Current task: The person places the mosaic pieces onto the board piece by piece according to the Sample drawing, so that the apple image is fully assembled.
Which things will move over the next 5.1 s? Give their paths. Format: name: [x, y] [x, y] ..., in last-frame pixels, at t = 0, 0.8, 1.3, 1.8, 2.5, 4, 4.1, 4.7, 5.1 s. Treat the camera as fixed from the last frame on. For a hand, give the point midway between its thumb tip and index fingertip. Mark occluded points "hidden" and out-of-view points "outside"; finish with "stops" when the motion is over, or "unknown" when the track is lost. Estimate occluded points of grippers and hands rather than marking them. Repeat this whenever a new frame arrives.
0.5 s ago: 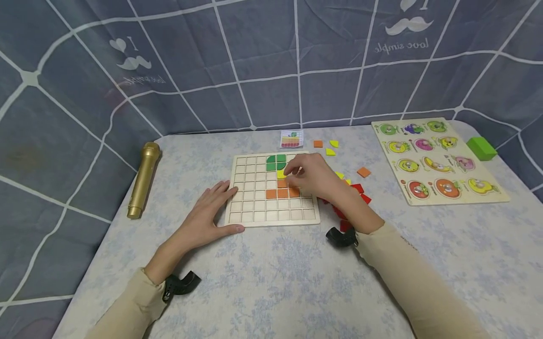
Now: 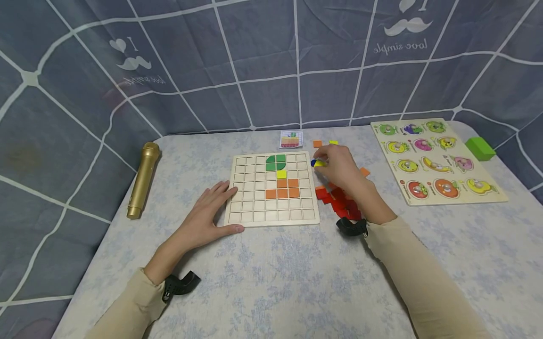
yellow rounded tile: [320, 164] [317, 169] [293, 173] [270, 175] stops
right hand: [313, 162] [313, 170] [289, 167] [267, 172] [277, 165] [309, 165] stops

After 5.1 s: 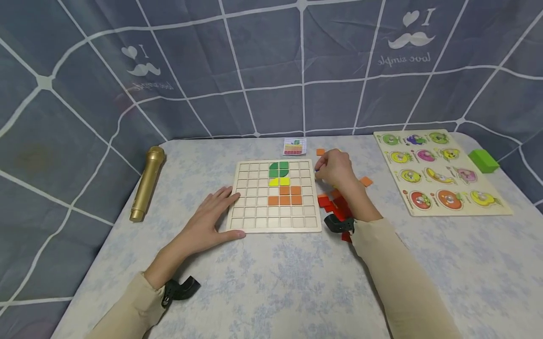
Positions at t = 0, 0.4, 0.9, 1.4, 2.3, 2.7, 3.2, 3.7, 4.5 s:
dark blue half-round tile: [316, 171] [311, 165] [286, 173] [267, 175] [262, 176] stops
right hand: [314, 172] [309, 165] [283, 172] [264, 173] [257, 174] [259, 175] [305, 159] [324, 164] [325, 166]

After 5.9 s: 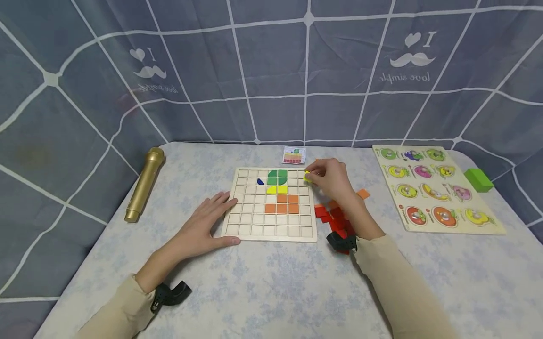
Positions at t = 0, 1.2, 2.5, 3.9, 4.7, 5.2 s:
yellow rounded tile: [307, 177] [289, 192] [293, 190] stops
yellow rounded tile: [335, 163] [335, 163] [337, 165] [326, 175] [314, 173] [288, 186]
right hand: [304, 173] [287, 188] [331, 166] [321, 175] [310, 174] [285, 180]

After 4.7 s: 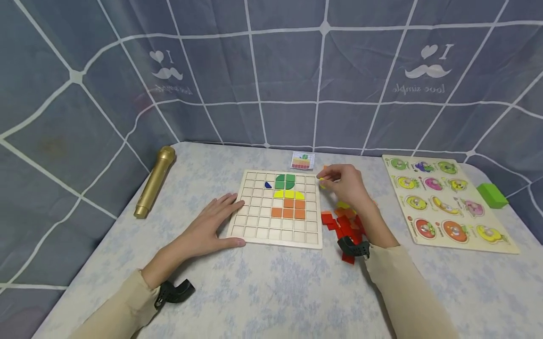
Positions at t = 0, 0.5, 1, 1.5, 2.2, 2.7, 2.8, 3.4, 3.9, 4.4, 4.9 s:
yellow rounded tile: [322, 179] [295, 191] [256, 190] [247, 191] stops
yellow square tile: [344, 204] [344, 204] [344, 204] [344, 204] [344, 204] [343, 204] [343, 203] [343, 203] [344, 199] [339, 194] [323, 190]
right hand: [318, 180] [292, 185] [254, 184] [245, 185] [253, 189] [300, 189] [310, 188] [338, 202] [337, 199] [335, 186] [320, 186]

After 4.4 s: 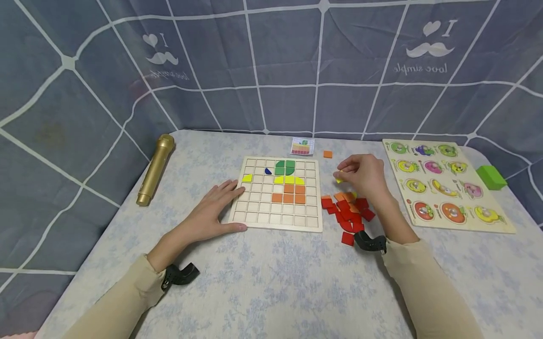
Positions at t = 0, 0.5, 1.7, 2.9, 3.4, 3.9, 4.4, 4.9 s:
yellow square tile: [339, 180] [323, 176] [258, 178] stops
orange square tile: [327, 153] [327, 153] [327, 153] [327, 153] [327, 156] [327, 158] [327, 161] [306, 163]
right hand: [335, 172] [319, 172] [256, 173] [289, 174] [322, 155] [324, 157] [323, 161] [303, 162]

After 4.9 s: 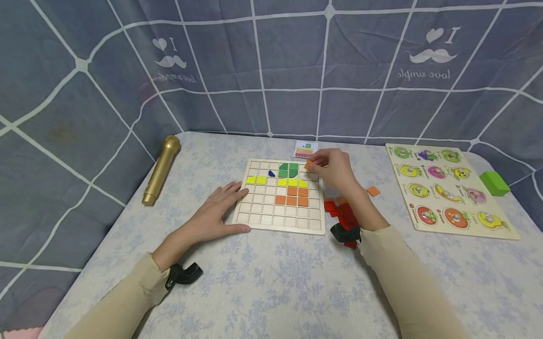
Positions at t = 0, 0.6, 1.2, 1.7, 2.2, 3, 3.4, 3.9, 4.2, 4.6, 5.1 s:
orange square tile: [310, 166] [284, 186] [280, 191] [280, 191] [281, 191] [281, 191] [281, 191] [281, 191] [281, 191] [281, 191] hidden
orange square tile: [352, 200] [352, 200] [352, 200] [352, 200] [352, 200] [351, 199] [348, 197] [346, 190] [340, 188] [322, 187] [279, 188]
right hand: [307, 164] [279, 183] [275, 188] [277, 187] [307, 187] [347, 199] [345, 199] [343, 193] [336, 191] [318, 189] [275, 189]

